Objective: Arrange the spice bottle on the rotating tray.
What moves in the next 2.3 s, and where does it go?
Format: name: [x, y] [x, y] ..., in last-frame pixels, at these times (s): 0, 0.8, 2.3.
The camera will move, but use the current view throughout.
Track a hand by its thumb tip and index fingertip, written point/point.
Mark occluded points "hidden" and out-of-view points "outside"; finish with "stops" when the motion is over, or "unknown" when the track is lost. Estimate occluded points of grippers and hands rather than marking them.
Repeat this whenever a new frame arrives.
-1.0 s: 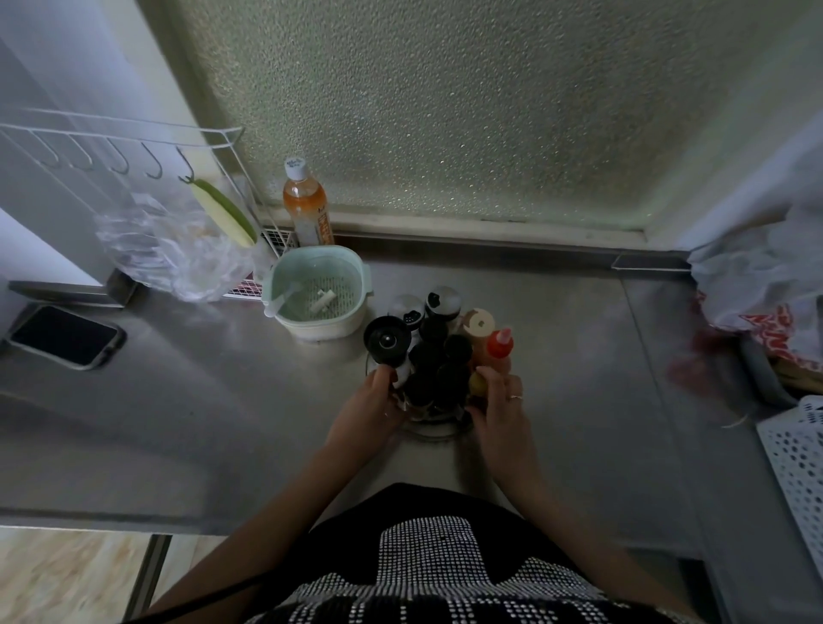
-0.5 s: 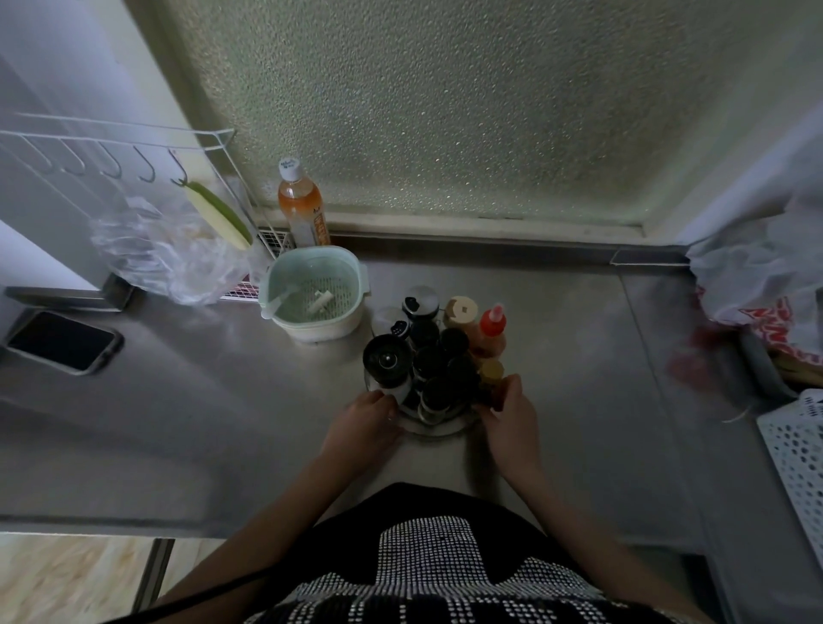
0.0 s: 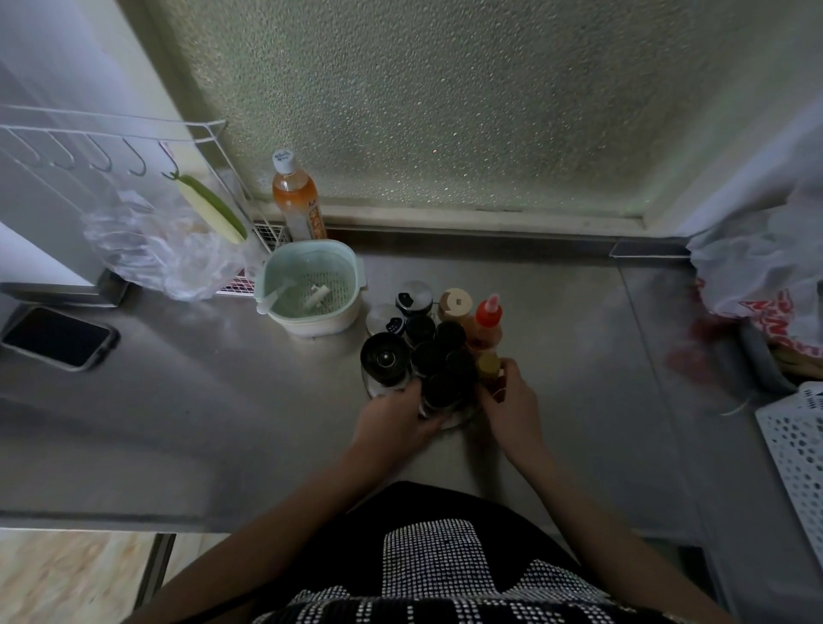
round rotating spice tray: [430, 376] [430, 377] [424, 286]
small yellow-capped spice bottle: [489, 372] [444, 393] [430, 302]
small black-capped spice jar: [436, 396] [415, 390] [402, 301]
left hand: [448, 410]/[423, 384] [399, 407]/[387, 405] [370, 341]/[373, 339]
right hand: [472, 382]/[484, 371] [437, 407]/[456, 386] [446, 325]/[452, 327]

